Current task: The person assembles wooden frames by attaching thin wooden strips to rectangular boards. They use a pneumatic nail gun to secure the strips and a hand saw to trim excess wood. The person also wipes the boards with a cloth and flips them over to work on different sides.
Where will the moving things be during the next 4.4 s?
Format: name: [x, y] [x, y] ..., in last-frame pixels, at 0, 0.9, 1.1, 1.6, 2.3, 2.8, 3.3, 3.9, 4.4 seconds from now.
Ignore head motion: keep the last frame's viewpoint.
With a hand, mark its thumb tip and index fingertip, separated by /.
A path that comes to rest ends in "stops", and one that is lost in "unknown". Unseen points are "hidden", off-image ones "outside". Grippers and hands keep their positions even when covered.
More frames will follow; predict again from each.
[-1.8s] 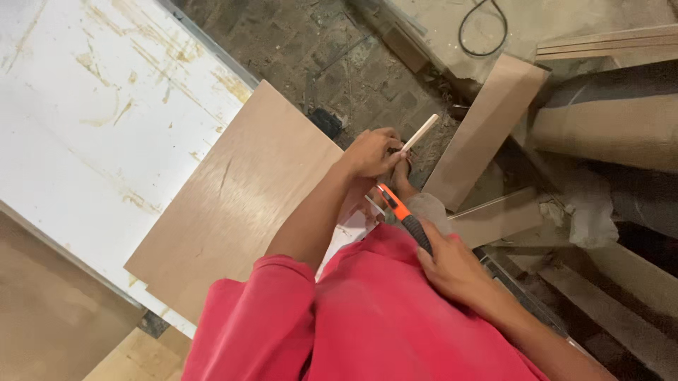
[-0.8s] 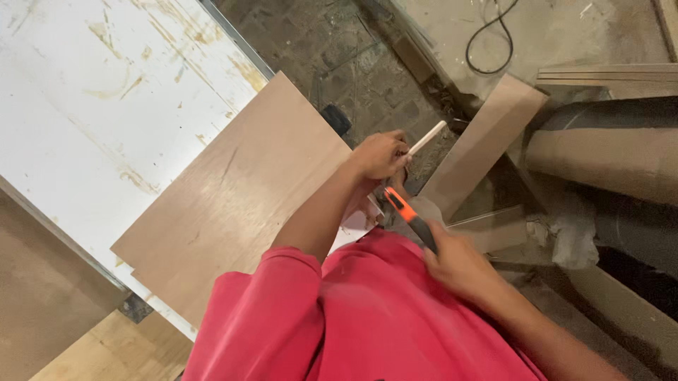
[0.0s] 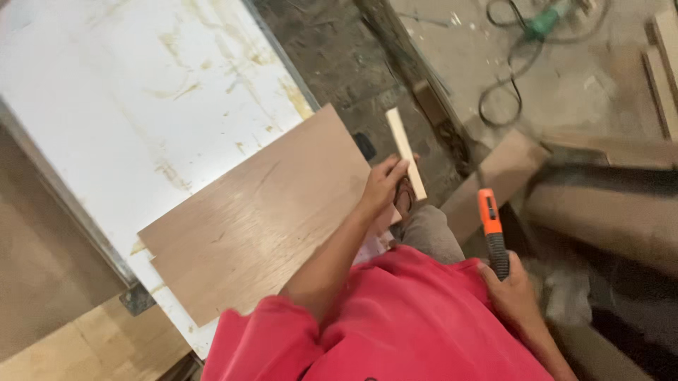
notched board with plywood and gray faces: [270, 217] [270, 217] [270, 217] [274, 221] [246, 235] [155, 229] [219, 208] [264, 247] [254, 247]
short thin wooden strip: [406, 153] [290, 198] [291, 206] [261, 147] [263, 153] [322, 80] [365, 21] [88, 35] [101, 72]
orange and black hand saw: [489, 212] [192, 28] stops
left hand: [408, 165]/[418, 168] [304, 199]/[309, 200] [310, 209]/[301, 204] [319, 257]/[319, 276] [242, 288]/[250, 305] [161, 307]/[131, 326] [181, 256]/[150, 244] [282, 305]/[263, 306] [165, 129]/[139, 154]
right hand: [480, 266]/[488, 267] [285, 188]/[274, 180] [314, 204]/[307, 202] [284, 147]/[278, 138] [284, 157]/[287, 155] [344, 105]/[347, 101] [395, 47]/[396, 51] [104, 2]/[81, 15] [101, 42]/[92, 53]

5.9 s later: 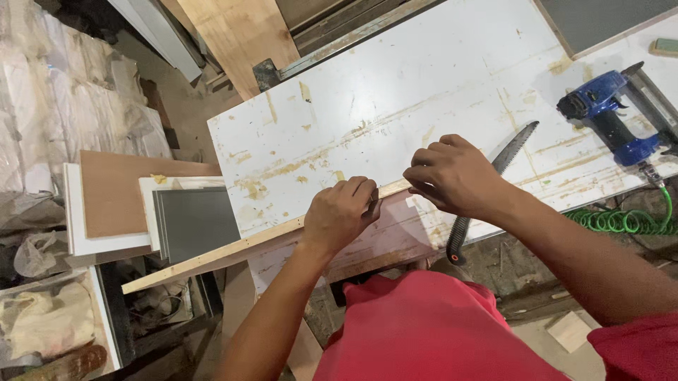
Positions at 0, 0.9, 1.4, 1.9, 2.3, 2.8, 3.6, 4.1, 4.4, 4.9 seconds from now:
notched board with plywood and gray faces: [273, 241] [269, 241] [257, 241] [260, 234] [264, 239] [262, 244] [283, 237] [267, 244] stops
short thin wooden strip: [403, 185] [396, 178] [397, 172] [389, 171] [391, 178] [393, 182] [397, 181] [395, 183] [400, 186] [405, 184]
left hand: [377, 203]/[370, 196] [379, 196]/[372, 188] [376, 193]/[369, 190] [377, 190]/[371, 179] [380, 198]/[374, 183] [383, 198]/[378, 189] [390, 199]/[376, 190] [391, 201]/[382, 177] [391, 202]/[387, 187] [392, 202]/[386, 194]
right hand: [408, 193]/[421, 190] [406, 187]/[417, 185] [406, 184]/[416, 177] [406, 177]/[412, 175] [408, 187]/[411, 181] [410, 189]/[412, 184] [403, 192]/[415, 183] [406, 194]/[417, 185] [408, 196]/[418, 191] [416, 193]/[420, 186]

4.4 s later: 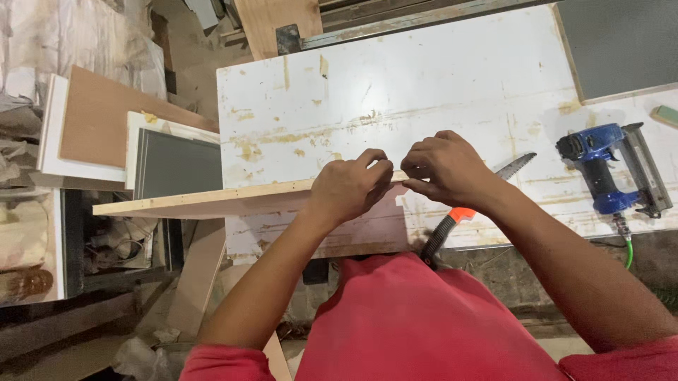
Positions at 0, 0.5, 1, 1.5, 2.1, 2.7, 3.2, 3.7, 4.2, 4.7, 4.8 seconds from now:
notched board with plywood and gray faces: [254, 200] [256, 201] [261, 203] [284, 194] [250, 195] [239, 206] stops
short thin wooden strip: [400, 176] [406, 176] [407, 176] [437, 168] [429, 172] [402, 178] [402, 179] [403, 178] [399, 179] [391, 182] [387, 185]
blue pneumatic nail gun: [609, 167] [609, 167] [609, 167] [609, 167] [631, 149] [475, 157] [473, 151] [472, 149] [472, 145] [456, 148] [449, 153]
left hand: [388, 189]/[389, 174] [390, 189]/[385, 180] [394, 188]/[387, 180] [392, 182]/[382, 181] [386, 188]/[379, 183] [385, 189]/[375, 185] [386, 188]/[374, 188] [388, 190]/[376, 186] [387, 189]/[373, 188] [385, 197]/[374, 187] [379, 201]/[370, 187]
right hand: [406, 188]/[416, 185] [414, 187]/[420, 180] [410, 188]/[423, 182] [501, 149]/[506, 114] [613, 168]/[631, 171] [464, 194]/[498, 195] [460, 186]/[498, 187] [465, 185]/[492, 188] [461, 181]/[486, 182] [446, 187]/[479, 185] [441, 190]/[471, 186]

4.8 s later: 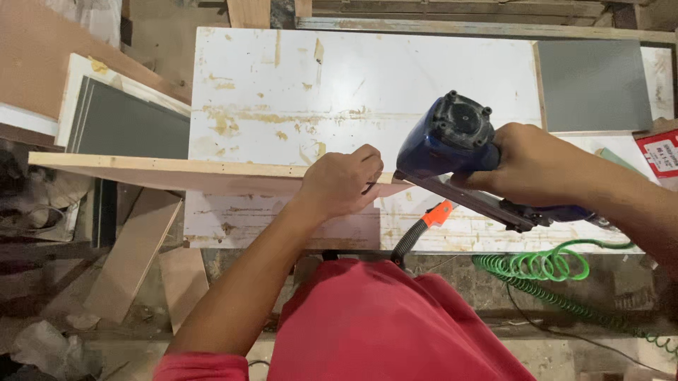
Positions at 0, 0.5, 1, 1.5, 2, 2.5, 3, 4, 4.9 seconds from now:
notched board with plywood and gray faces: [222, 177] [221, 175] [219, 175] [219, 175] [220, 175] [219, 176] [215, 174] [217, 173] [249, 170]
short thin wooden strip: [390, 178] [386, 179] [389, 179] [390, 179] [389, 179] [371, 177] [370, 177] [373, 176] [426, 186]
blue pneumatic nail gun: [468, 153] [461, 159] [463, 159] [466, 156] [464, 160] [450, 156] [446, 158] [446, 158] [557, 195]
left hand: [378, 193]/[373, 178] [380, 192]/[370, 184] [377, 192]/[368, 178] [377, 192]/[369, 184] [378, 193]/[368, 184] [395, 200]/[383, 140] [353, 175]/[375, 134] [354, 176]/[377, 138] [313, 191]/[322, 174]
right hand: [456, 189]/[483, 188] [455, 193]/[489, 194] [458, 193]/[488, 193] [454, 189]/[492, 191] [458, 191]/[487, 197] [442, 193]/[468, 187] [435, 193]/[471, 192] [436, 192]/[464, 194] [561, 223]/[573, 211]

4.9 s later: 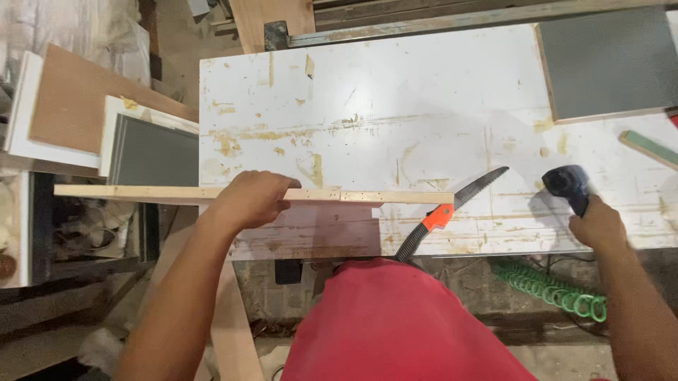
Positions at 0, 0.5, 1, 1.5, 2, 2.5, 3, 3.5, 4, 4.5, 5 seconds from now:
notched board with plywood and gray faces: [222, 196] [296, 168] [277, 205] [280, 223] [285, 226] [283, 220] [282, 215] [284, 214] [287, 212] [288, 219] [301, 197]
short thin wooden strip: [398, 197] [421, 190] [394, 277] [364, 313] [371, 315] [370, 315] [371, 313] [376, 301] [377, 301] [365, 319] [356, 316]
orange and black hand saw: [439, 217] [439, 217] [463, 273] outside [344, 375] [343, 375] [349, 355] [353, 338] [358, 332] [339, 357] [326, 353]
blue pneumatic nail gun: [572, 190] [575, 207] [575, 207] hidden hidden hidden hidden hidden hidden hidden hidden
left hand: [285, 210]/[296, 192] [311, 207]/[330, 179] [313, 260]/[327, 250] [304, 319]/[316, 284] [341, 309]/[363, 276] [343, 310]/[366, 275] [344, 308]/[366, 276] [342, 299]/[367, 264] [341, 297]/[367, 264] [336, 319]/[364, 284] [329, 302]/[362, 282]
right hand: [572, 223]/[587, 208] [445, 230]/[462, 230] [448, 297]/[456, 292] outside outside outside [335, 377]/[342, 364] [341, 360]/[353, 350] [346, 349]/[357, 342] [323, 372]/[344, 359] [307, 373]/[326, 359]

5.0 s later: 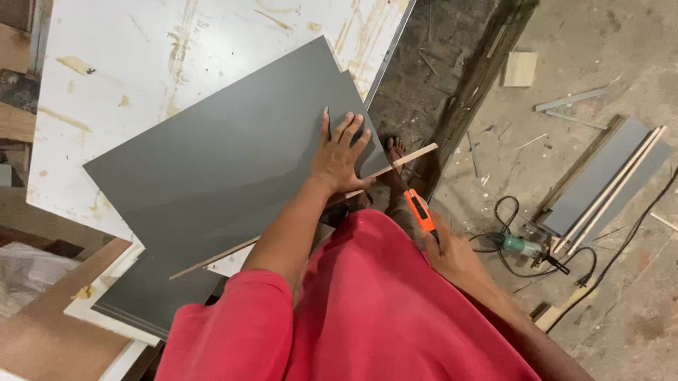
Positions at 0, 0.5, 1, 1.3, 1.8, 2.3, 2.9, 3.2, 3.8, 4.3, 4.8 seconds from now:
orange and black hand saw: [420, 211] [420, 210] [412, 205] [411, 205] [410, 219] [417, 231] [423, 235] [409, 211] [408, 213] [430, 249] [483, 231]
left hand: [373, 183]/[371, 136] [375, 190]/[372, 137] [369, 188]/[369, 138] [369, 185]/[370, 138] [377, 165]/[367, 129] [379, 166]/[368, 130] [372, 162]/[366, 131] [371, 166]/[366, 136] [374, 163]/[367, 132] [373, 161]/[365, 133] [379, 161]/[362, 123]
right hand: [427, 239]/[426, 214] [428, 238]/[426, 218] [412, 234]/[420, 211] [415, 229]/[419, 210] [412, 241]/[415, 218] [421, 259]/[422, 234] [422, 267]/[426, 241] [413, 238]/[414, 220] [410, 238]/[414, 218] [436, 283]/[433, 252] [475, 253]/[484, 248]

